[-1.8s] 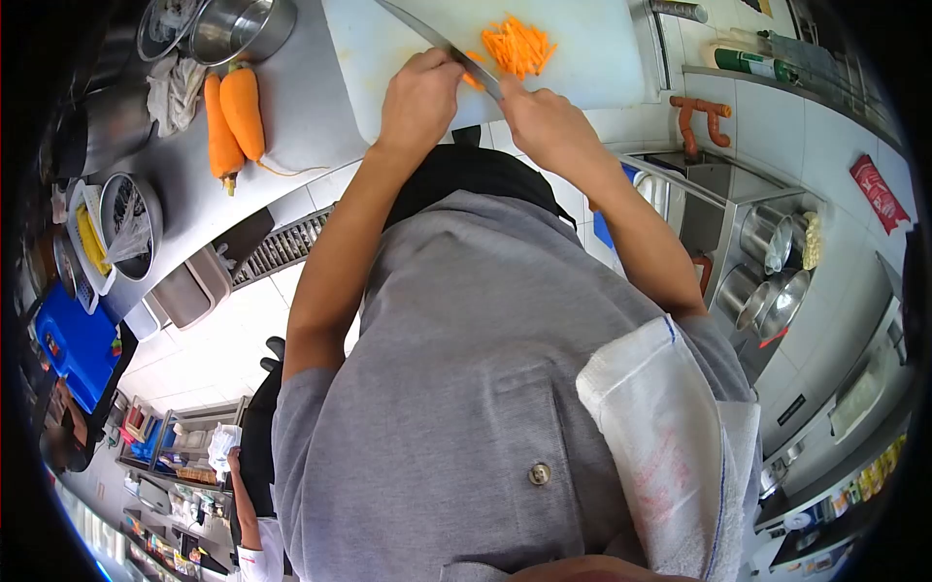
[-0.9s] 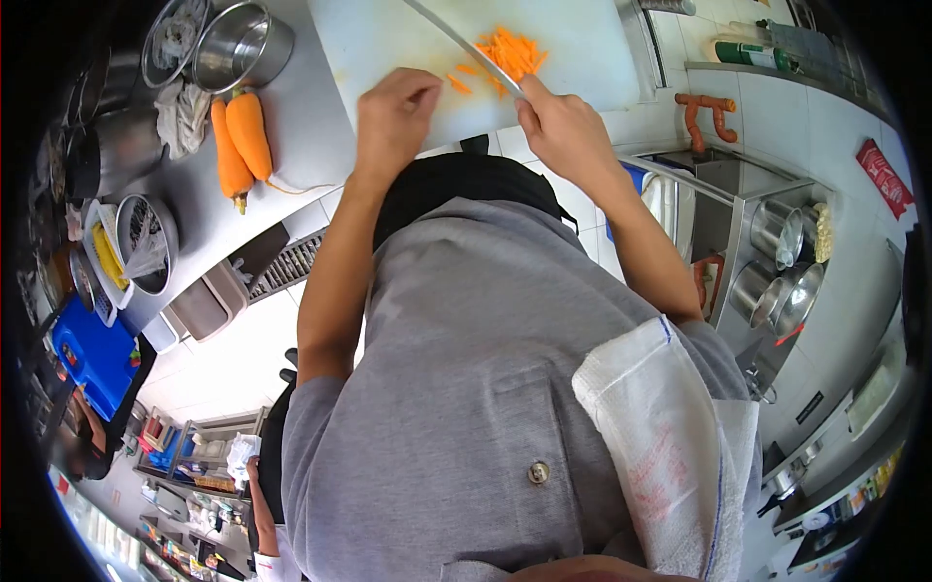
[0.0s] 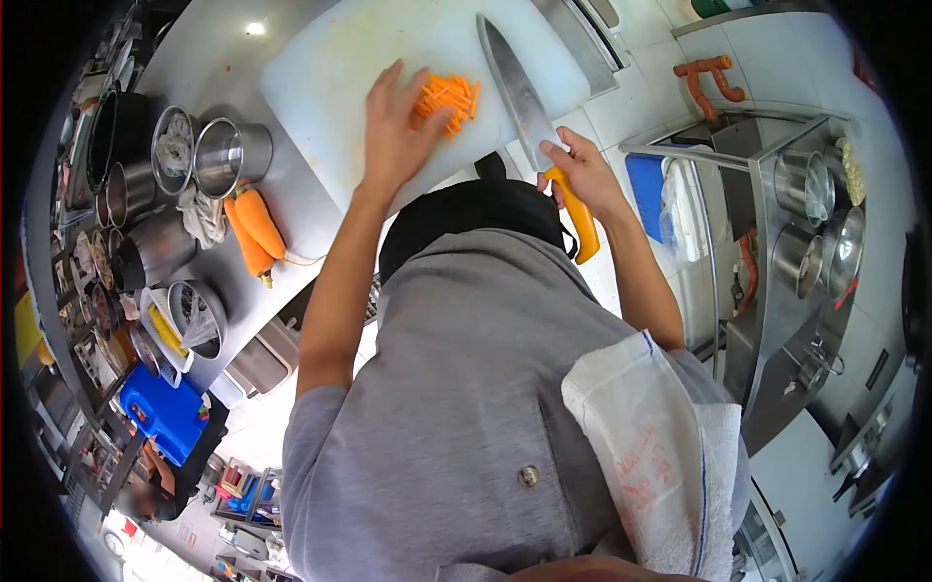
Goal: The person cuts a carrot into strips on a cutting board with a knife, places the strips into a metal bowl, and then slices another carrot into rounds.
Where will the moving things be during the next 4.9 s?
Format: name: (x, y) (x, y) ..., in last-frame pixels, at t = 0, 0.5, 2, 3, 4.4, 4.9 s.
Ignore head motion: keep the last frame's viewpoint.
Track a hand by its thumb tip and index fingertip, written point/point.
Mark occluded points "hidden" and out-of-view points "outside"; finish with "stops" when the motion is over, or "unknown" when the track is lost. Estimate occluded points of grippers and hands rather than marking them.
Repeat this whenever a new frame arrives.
chef's knife with yellow handle: (533, 128) (444, 154) (295, 136) (406, 96) (459, 121) (474, 88)
thick carrot: (259, 223) (259, 223) (259, 223) (259, 223) (359, 145) (358, 137)
pile of carrot strips: (447, 100) (413, 78) (229, 157) stops
left hand: (443, 105)/(424, 71) (436, 97)/(422, 70) (179, 189)/(172, 185) (209, 189)/(204, 188) (376, 159)/(351, 131) (381, 134)/(353, 108)
right hand: (544, 143)/(538, 147) (443, 170)/(452, 176) (350, 150)/(317, 128) (457, 129)/(435, 98) (504, 152)/(511, 137) (504, 124)/(516, 112)

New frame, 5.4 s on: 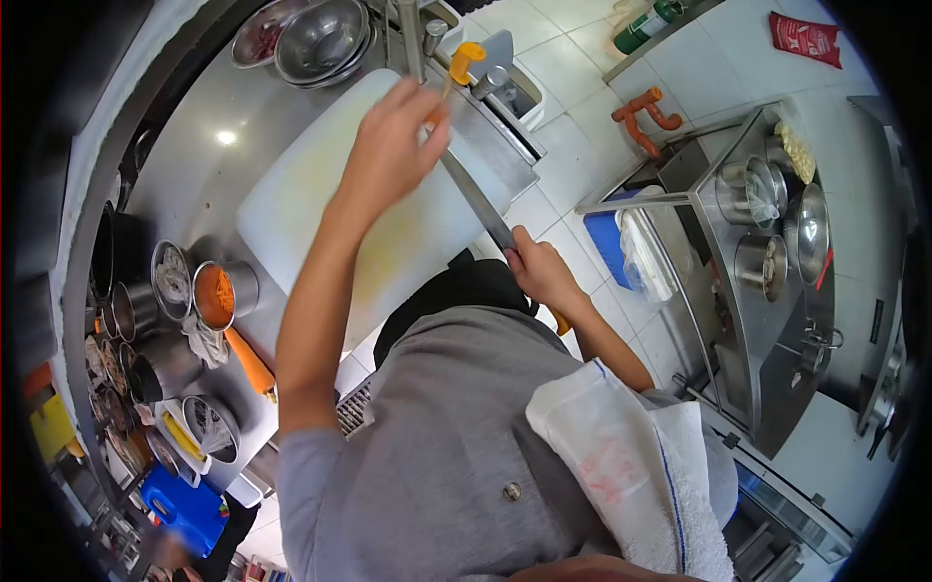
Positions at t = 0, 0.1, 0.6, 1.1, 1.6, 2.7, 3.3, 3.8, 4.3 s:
chef's knife with yellow handle: (485, 211) (488, 215) (436, 231) (428, 232) (424, 256) (382, 228) (525, 213) (555, 224) (573, 216)
thick carrot: (315, 293) (317, 292) (326, 289) (330, 269) (335, 254) (326, 244) (358, 237) stops
small carrot end piece: hidden hidden hidden hidden hidden (426, 170) (426, 170) (434, 189) (548, 73)
left hand: (444, 120)/(440, 109) (481, 65)/(477, 47) (320, 284)/(290, 275) (355, 266)/(342, 237) (358, 243)/(338, 222) (348, 239)/(332, 223) (421, 129)/(423, 121) (474, 194)/(463, 188) (441, 60)/(424, 50)
right hand: (507, 252)/(516, 243) (511, 257)/(521, 248) (473, 252)/(475, 242) (463, 258)/(464, 247) (474, 292)/(475, 280) (418, 252)/(419, 239) (531, 257)/(543, 252) (553, 256)/(564, 256) (568, 252)/(578, 252)

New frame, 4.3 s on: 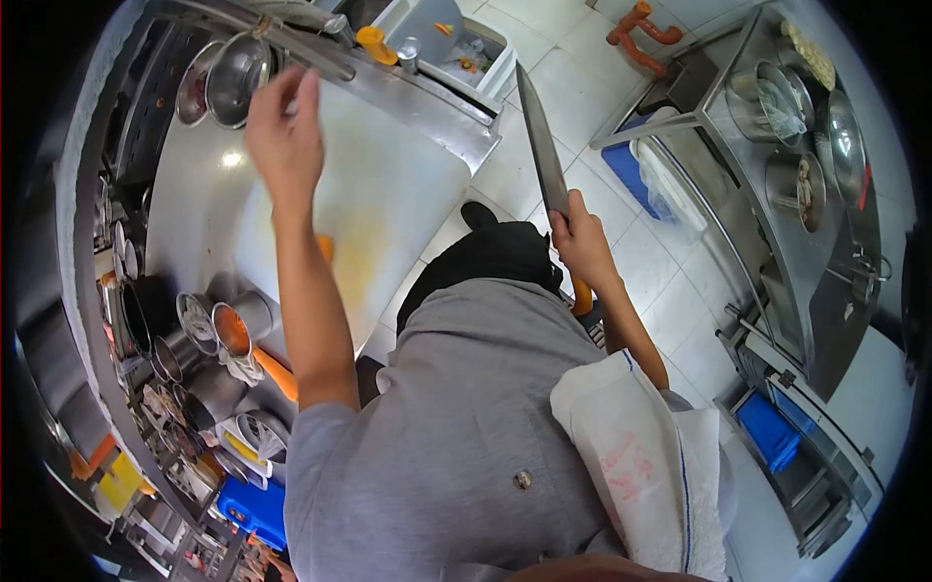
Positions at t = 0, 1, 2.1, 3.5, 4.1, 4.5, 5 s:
chef's knife with yellow handle: (549, 172) (377, 248) (360, 230) (455, 192) (459, 186) (452, 178) (432, 189)
thick carrot: (325, 252) (312, 265) (330, 236) (354, 221) (324, 270) stops
carrot slab cut into strips: hidden hidden hidden (374, 173) (374, 173) (351, 194) (389, 203)
left hand: (313, 75)/(300, 70) (302, 247)/(293, 244) (312, 217)/(301, 221) (339, 199)/(329, 194) (346, 200)/(338, 174) (346, 203)/(348, 194) (379, 205)/(379, 193)
right hand: (550, 214)/(564, 211) (420, 266)/(418, 253) (409, 252)/(399, 241) (500, 242)/(493, 219) (494, 232)/(496, 215) (483, 223)/(484, 203) (485, 214)/(476, 197)

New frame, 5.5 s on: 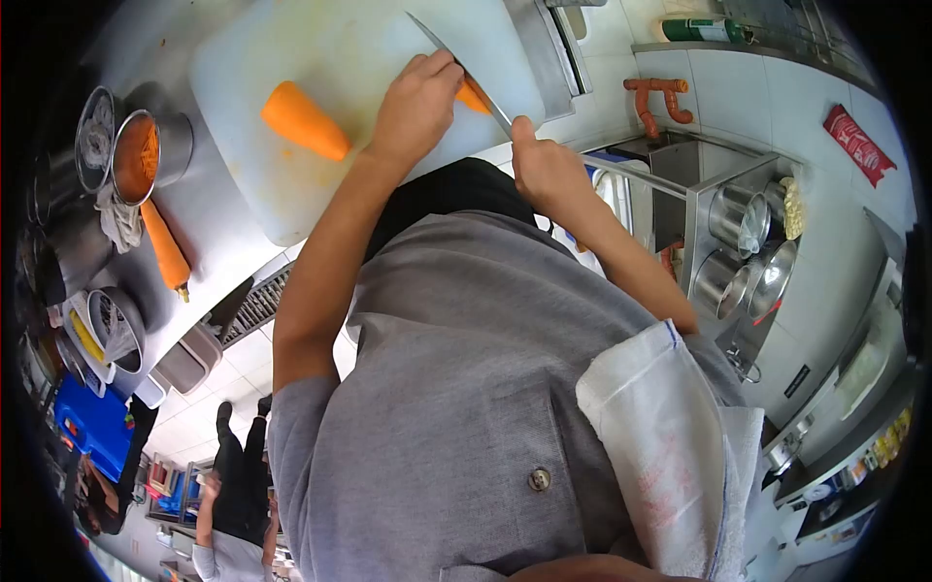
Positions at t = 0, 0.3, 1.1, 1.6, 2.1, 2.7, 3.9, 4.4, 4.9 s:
chef's knife with yellow handle: (486, 99) (480, 93) (474, 93) (470, 94) (464, 92) (453, 82) (479, 120) (469, 128) (510, 140)
carrot slab cut into strips: (470, 96) (465, 97) (459, 97) (454, 94) (449, 88) (448, 84) (462, 89) (459, 78) (479, 64)
left hand: (456, 83)/(457, 81) (451, 83)/(455, 79) (449, 84)/(452, 80) (447, 86)/(450, 84) (437, 75)/(438, 73) (436, 77)/(439, 74) (458, 78)/(490, 3) (461, 79)/(509, 25) (489, 66)/(473, 26)
right hand: (523, 158)/(524, 140) (517, 151)/(520, 133) (502, 144)/(508, 128) (495, 149)/(502, 132) (487, 140)/(498, 123) (477, 133)/(487, 116) (496, 163)/(512, 138) (497, 171)/(507, 153) (527, 170)/(523, 175)

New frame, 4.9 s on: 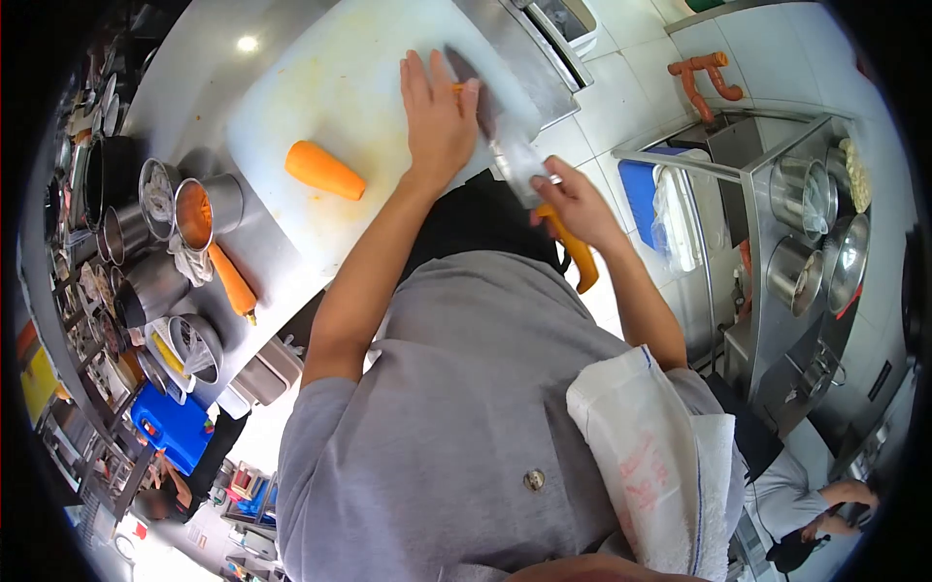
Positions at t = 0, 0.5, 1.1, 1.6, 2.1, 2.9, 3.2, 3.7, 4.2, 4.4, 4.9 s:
chef's knife with yellow handle: (513, 153) (359, 167) (215, 221) (206, 217) (197, 209) (447, 147) (463, 155) (489, 160) (450, 140) (472, 156) (443, 143)
thick carrot: (323, 170) (323, 170) (323, 170) (323, 170) (323, 170) (401, 156) (413, 151) (422, 149) (418, 151) stops
carrot slab cut into strips: (459, 87) (305, 135) (182, 210) (185, 211) hidden hidden hidden hidden hidden hidden hidden
left hand: (468, 86)/(440, 54) (289, 105)/(257, 84) (171, 226)/(165, 218) (182, 229)/(178, 216) (192, 239)/(180, 225) (408, 165)/(377, 134) (423, 167)/(404, 143) (426, 163)/(403, 141) stops
right hand: (535, 179)/(534, 185) (373, 180)/(379, 182) (231, 220)/(241, 213) (223, 215)/(229, 207) (218, 210)/(223, 203) (503, 183)/(491, 162) (538, 189)/(523, 170) (565, 192)/(554, 180) (510, 171)/(500, 156) (541, 191)/(529, 175) (504, 177)/(495, 160)

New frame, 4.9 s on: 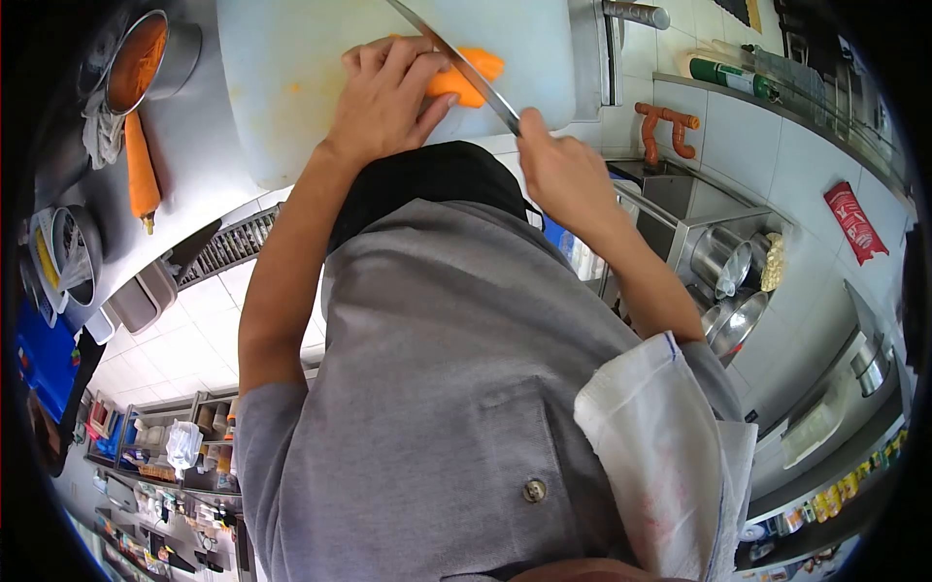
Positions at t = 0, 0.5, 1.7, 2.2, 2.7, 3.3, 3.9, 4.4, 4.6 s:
chef's knife with yellow handle: (485, 90) (470, 78) (462, 80) (457, 81) (476, 100) (450, 75) (440, 70) stops
thick carrot: (443, 81) (441, 84) (437, 86) (435, 85) (439, 83) (431, 81) (412, 71) stops
oval carrot slice: hidden hidden hidden hidden hidden hidden (352, 5) (335, 3) outside
left hand: (449, 97)/(444, 62) (449, 98)/(447, 62) (444, 95)/(445, 65) (438, 93)/(442, 66) (433, 79)/(440, 57) (431, 82)/(436, 62) (341, 8)/outside (325, 10)/outside outside
right hand: (529, 153)/(531, 134) (503, 133)/(505, 115) (488, 134)/(491, 109) (481, 136)/(484, 114) (513, 169)/(522, 151) (479, 136)/(481, 114) stops

